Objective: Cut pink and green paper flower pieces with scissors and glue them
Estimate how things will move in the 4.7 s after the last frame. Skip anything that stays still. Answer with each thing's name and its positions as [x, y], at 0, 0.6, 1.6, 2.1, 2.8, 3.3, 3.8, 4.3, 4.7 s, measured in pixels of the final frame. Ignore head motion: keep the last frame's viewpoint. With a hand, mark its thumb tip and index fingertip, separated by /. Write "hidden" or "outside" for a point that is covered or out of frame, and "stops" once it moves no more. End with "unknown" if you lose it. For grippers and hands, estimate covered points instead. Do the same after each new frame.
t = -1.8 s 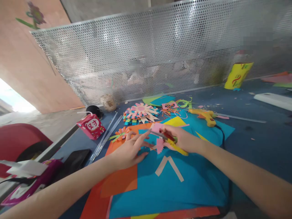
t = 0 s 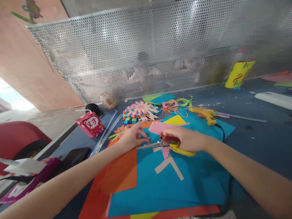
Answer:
left hand: [149, 140]/[147, 118] [144, 144]/[147, 121] [145, 141]/[144, 124] [146, 138]/[142, 124] [146, 144]/[146, 129] [147, 140]/[145, 125] unknown

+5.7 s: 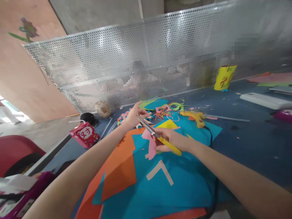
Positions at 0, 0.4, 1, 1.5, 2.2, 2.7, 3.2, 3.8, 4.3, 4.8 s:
yellow and red handled scissors: [157, 136] [158, 132] [161, 128] [162, 125] [162, 126] [162, 126] [161, 126] [166, 120] [172, 115] [169, 117]
pink serrated paper circle: [152, 149] [153, 146] [155, 144] [154, 137] [154, 137] [154, 138] [153, 137] [156, 131] [159, 126] [158, 129]
left hand: [149, 114]/[143, 101] [159, 101]/[160, 99] [146, 115]/[148, 110] [136, 150]/[146, 137] [137, 155]/[142, 136] [136, 157]/[141, 137] [141, 157]/[146, 137] [149, 121]/[144, 101] [155, 119]/[157, 112] [147, 142]/[154, 130]
right hand: [155, 151]/[155, 142] [155, 149]/[155, 138] [156, 146]/[158, 143] [156, 141]/[159, 136] [157, 141]/[160, 136] [158, 141]/[161, 136] [158, 142]/[160, 137] [157, 134]/[161, 127] [160, 125]/[165, 122] [159, 127]/[164, 126]

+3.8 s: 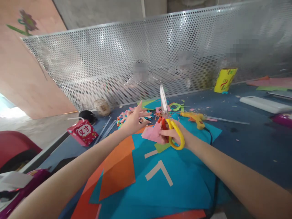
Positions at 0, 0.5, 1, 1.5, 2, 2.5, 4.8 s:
yellow and red handled scissors: [167, 120] [173, 115] [171, 117] [174, 114] [173, 114] [179, 110] [161, 133]
pink serrated paper circle: [157, 131] [160, 125] [158, 128] [162, 120] [161, 121] [165, 115] [152, 141]
left hand: [149, 121]/[145, 100] [156, 118]/[158, 112] [146, 142]/[154, 130] [156, 147]/[160, 130] [159, 141]/[153, 121] [157, 106]/[153, 101] [145, 141]/[149, 142]
right hand: [158, 133]/[162, 127] [161, 125]/[166, 122] [159, 127]/[165, 126] [161, 119]/[164, 123] [163, 123]/[167, 123] [166, 118]/[171, 118] [148, 147]/[156, 135]

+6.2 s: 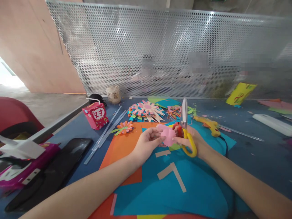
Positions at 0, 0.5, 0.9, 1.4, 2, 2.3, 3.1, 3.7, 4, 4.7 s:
yellow and red handled scissors: [184, 129] [185, 130] [189, 128] [189, 126] [186, 128] [192, 122] [189, 128] [189, 129] [192, 129] [201, 117]
pink serrated paper circle: [168, 137] [169, 142] [170, 142] [168, 137] [168, 138] [171, 141] [167, 138] [167, 139] [168, 140] [156, 140]
left hand: [169, 137]/[162, 132] [171, 140]/[167, 128] [169, 137]/[166, 131] [167, 137]/[160, 130] [168, 136]/[161, 133] [169, 140]/[163, 135] [168, 138]/[164, 130] [167, 136]/[164, 136] [167, 136]/[164, 132] [156, 136]/[158, 126]
right hand: [169, 139]/[176, 131] [171, 142]/[177, 135] [172, 140]/[178, 134] [174, 134]/[177, 132] [172, 139]/[176, 135] [177, 129]/[180, 132] [174, 142]/[176, 132] [174, 143]/[176, 133] [175, 143]/[177, 135] [185, 126]/[188, 123]

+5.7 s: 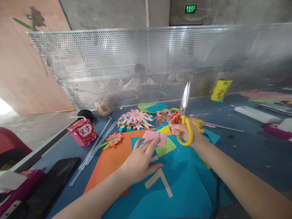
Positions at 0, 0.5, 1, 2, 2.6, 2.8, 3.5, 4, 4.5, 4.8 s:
yellow and red handled scissors: [183, 116] [181, 117] [174, 124] [155, 141] [144, 136] [149, 131] [156, 138] [163, 130] [163, 128] [171, 118]
light green L-shaped paper: [166, 147] [171, 147] [140, 122] [115, 111] [104, 107] [102, 106] [122, 117] [122, 122] [131, 124] [137, 127]
pink rectangular paper: [155, 138] [155, 138] [155, 138] [155, 138] [155, 138] [155, 138] [155, 138] [166, 141] [157, 141] [157, 141]
left hand: [160, 160]/[162, 136] [156, 156]/[166, 142] [138, 131]/[134, 130] [110, 121]/[111, 123] [102, 118]/[101, 120] [103, 118]/[100, 120] [119, 124]/[117, 127] [120, 127]/[118, 128] [126, 132]/[124, 133] [131, 134]/[128, 136]
right hand: [169, 125]/[173, 124] [168, 128]/[172, 125] [160, 130]/[169, 125] [146, 144]/[153, 143] [134, 143]/[142, 139] [141, 136]/[149, 136] [152, 141]/[159, 139] [164, 132]/[167, 130] [159, 132]/[166, 133] [160, 120]/[166, 125]

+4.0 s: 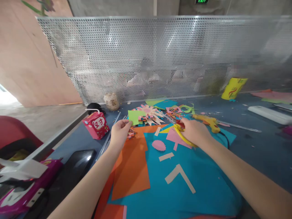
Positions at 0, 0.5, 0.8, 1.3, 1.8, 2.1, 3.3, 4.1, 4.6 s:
yellow and red handled scissors: [176, 127] [177, 124] [188, 114] [173, 133] [172, 138] [172, 137] stops
light green L-shaped paper: [135, 116] [144, 119] [151, 122] [141, 111] [140, 111] [142, 116] [145, 112] [153, 118] [156, 123]
pink rectangular paper: [178, 137] [170, 137] stops
left hand: [135, 122]/[132, 123] [141, 126]/[138, 127] [147, 129]/[143, 130] [144, 120]/[139, 122] [151, 124]/[145, 127] [153, 125]/[149, 125] [136, 116]/[136, 121] [144, 121]/[143, 126] [149, 126]/[146, 135]
right hand: [178, 128]/[180, 126] [173, 128]/[180, 129] [177, 116]/[182, 121] [167, 137]/[174, 135] [165, 142]/[168, 142] [165, 142]/[169, 143] [165, 143]/[170, 141] [165, 142]/[175, 142] [164, 142]/[171, 140]

